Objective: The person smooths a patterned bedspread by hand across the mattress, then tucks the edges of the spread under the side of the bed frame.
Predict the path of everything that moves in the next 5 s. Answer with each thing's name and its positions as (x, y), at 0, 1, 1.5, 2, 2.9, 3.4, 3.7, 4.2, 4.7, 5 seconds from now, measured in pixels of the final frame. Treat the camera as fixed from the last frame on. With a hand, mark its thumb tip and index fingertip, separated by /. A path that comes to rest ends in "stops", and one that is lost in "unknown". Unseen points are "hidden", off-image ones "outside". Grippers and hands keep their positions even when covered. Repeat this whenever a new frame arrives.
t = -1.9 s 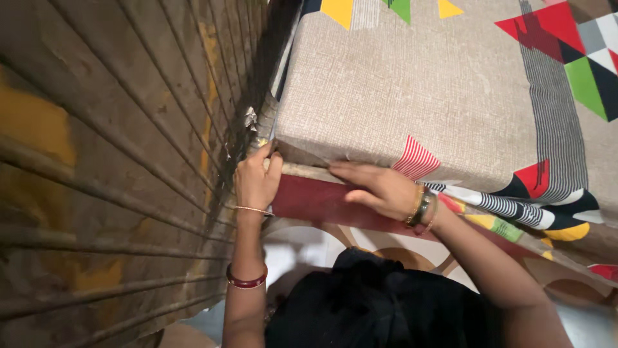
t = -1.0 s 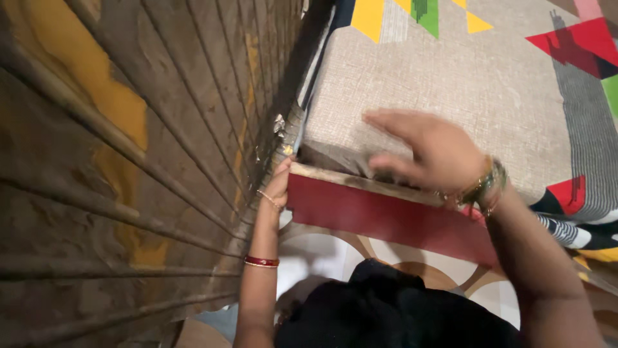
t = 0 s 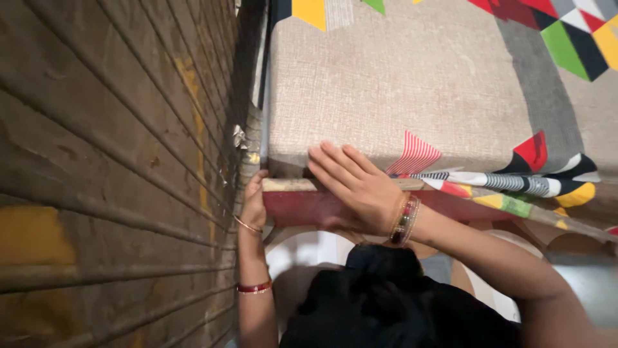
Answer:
beige bedspread with colorful geometric pattern: (439, 97) (492, 118) (499, 106) (504, 109) (512, 99) (486, 107) (470, 112) (450, 118) stops
left hand: (266, 179)/(268, 169) (421, 96)/(407, 46) (411, 162)/(424, 133) (460, 133)/(450, 96) (454, 164)/(466, 153) (454, 178)/(458, 142) (442, 170)/(456, 151) (425, 199)/(418, 189) (425, 217)/(422, 186) (415, 210)/(419, 191)
right hand: (322, 228)/(311, 160) (471, 113)/(481, 71) (451, 159)/(443, 120) (458, 137)/(456, 98) (489, 166)/(493, 157) (467, 177)/(480, 138) (467, 168)/(471, 154) (446, 210)/(443, 195) (434, 219)/(436, 188) (428, 204)/(433, 186)

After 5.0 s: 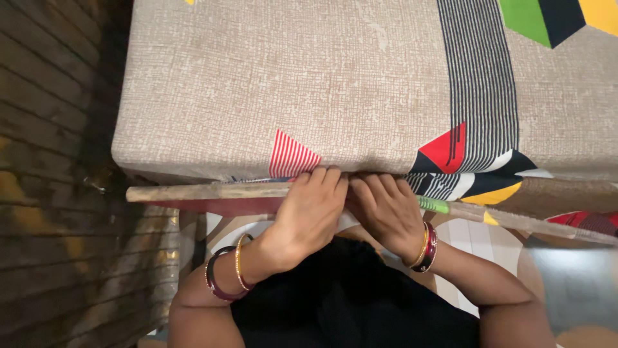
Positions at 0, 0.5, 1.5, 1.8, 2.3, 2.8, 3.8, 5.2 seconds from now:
left hand: (331, 209)/(335, 188) (335, 220)/(340, 180) (350, 218)/(355, 196) (365, 209)/(363, 187) (382, 231)/(388, 191) (391, 224)/(396, 183) (383, 207)/(405, 177) (394, 202)/(403, 180)
right hand: (350, 201)/(352, 181) (356, 231)/(355, 201) (363, 208)/(378, 191) (369, 205)/(378, 195) (384, 207)/(401, 199) (393, 203)/(403, 194) (401, 211)/(414, 184) (417, 191)/(423, 194)

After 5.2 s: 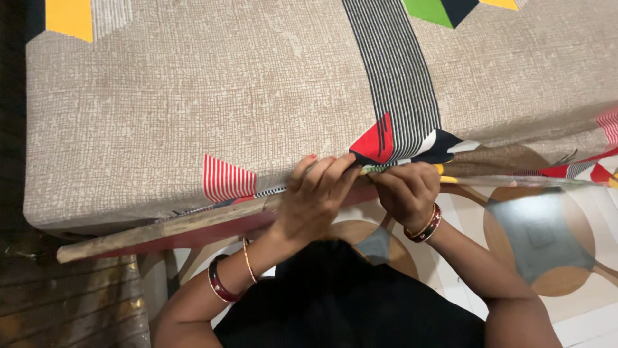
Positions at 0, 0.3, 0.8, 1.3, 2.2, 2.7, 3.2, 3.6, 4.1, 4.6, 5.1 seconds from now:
beige bedspread with colorful geometric pattern: (309, 97) (304, 102) (304, 106) (312, 101) (233, 107) (248, 85) (367, 64) (390, 47) (376, 47) (312, 90) (329, 103)
left hand: (350, 187)/(354, 164) (365, 211)/(361, 181) (374, 209)/(371, 178) (272, 157)/(242, 99) (231, 210)/(206, 164) (261, 221)/(238, 164) (381, 140)/(356, 78) (408, 89)/(383, 35) (400, 104)/(375, 51) (363, 166)/(366, 124) (350, 175)/(366, 157)
right hand: (371, 173)/(376, 175) (366, 194)/(379, 181) (371, 189)/(385, 185) (360, 128)/(360, 69) (298, 198)/(287, 163) (312, 138)/(332, 87) (384, 114)/(387, 57) (402, 88)/(393, 39) (409, 96)/(388, 55) (385, 146)/(382, 119) (374, 156)/(371, 145)

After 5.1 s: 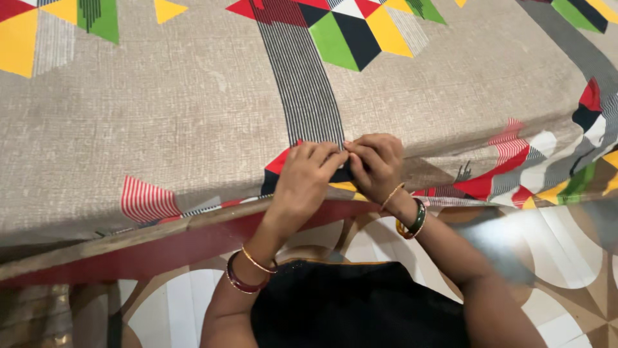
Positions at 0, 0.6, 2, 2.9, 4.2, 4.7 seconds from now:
beige bedspread with colorful geometric pattern: (304, 106) (330, 101) (317, 120) (289, 111) (328, 114) (326, 120)
left hand: (331, 172)/(343, 153) (359, 192)/(363, 175) (367, 199)/(364, 168) (329, 207)/(319, 174) (356, 211)/(359, 185) (368, 203)/(366, 170)
right hand: (351, 152)/(347, 142) (344, 203)/(352, 175) (362, 194)/(362, 172) (329, 204)/(327, 163) (371, 197)/(388, 176) (372, 192)/(382, 170)

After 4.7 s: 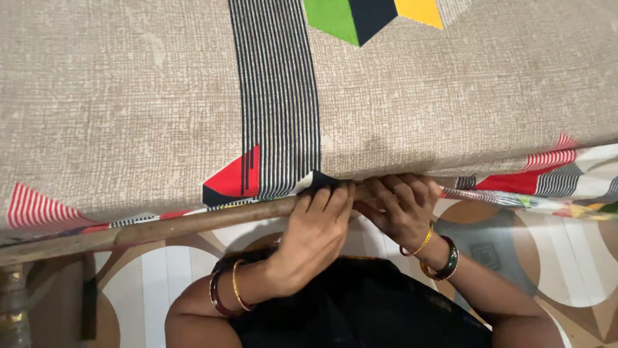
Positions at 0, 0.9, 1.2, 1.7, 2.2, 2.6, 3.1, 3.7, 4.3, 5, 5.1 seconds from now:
beige bedspread with colorful geometric pattern: (309, 102) (291, 135) (262, 117) (269, 124) (284, 143) (319, 132) (369, 73) (331, 77) (360, 108) (346, 105) (347, 106)
left hand: (341, 224)/(347, 184) (362, 257)/(370, 227) (361, 230)/(377, 199) (353, 240)/(368, 188) (361, 253)/(396, 221) (391, 233)/(421, 195) (401, 242)/(436, 179) (403, 215)/(399, 176) (377, 183)/(376, 183) (314, 197)/(308, 182) (311, 194)/(305, 194)
right hand: (355, 202)/(371, 181) (360, 238)/(381, 224) (373, 222)/(385, 202) (377, 241)/(373, 208) (386, 240)/(389, 217) (437, 228)/(444, 204) (512, 227)/(469, 155) (432, 215)/(400, 162) (390, 263)/(401, 209) (344, 218)/(328, 176) (343, 217)/(331, 178)

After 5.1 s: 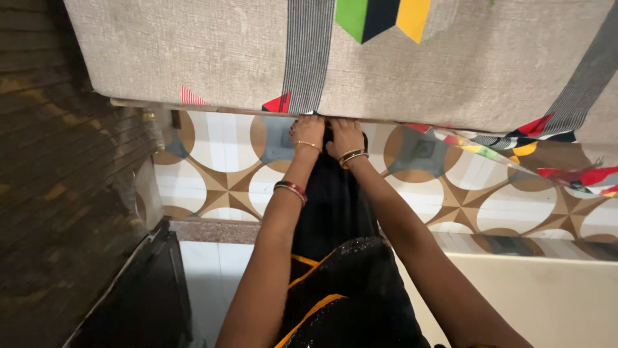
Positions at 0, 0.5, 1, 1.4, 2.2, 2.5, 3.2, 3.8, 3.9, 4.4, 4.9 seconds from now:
beige bedspread with colorful geometric pattern: (362, 66) (359, 69) (360, 63) (359, 65) (362, 68) (378, 79) (419, 90) (431, 87) (432, 88) (444, 94) (445, 94)
left hand: (316, 123)/(313, 120) (323, 130)/(322, 133) (311, 138)/(316, 117) (274, 125)/(272, 114) (275, 137)/(277, 119) (274, 118)/(254, 94) (401, 143)/(395, 113) (414, 146)/(417, 126) (414, 144)/(415, 127) (419, 139)/(417, 130) (417, 140)/(414, 140)
right hand: (330, 145)/(332, 117) (322, 142)/(334, 127) (316, 150)/(325, 119) (292, 143)/(293, 121) (297, 144)/(296, 120) (297, 129)/(306, 100) (499, 123)/(541, 112) (426, 159)/(437, 129) (425, 162)/(435, 132) (418, 153)/(426, 132) (423, 144)/(425, 140)

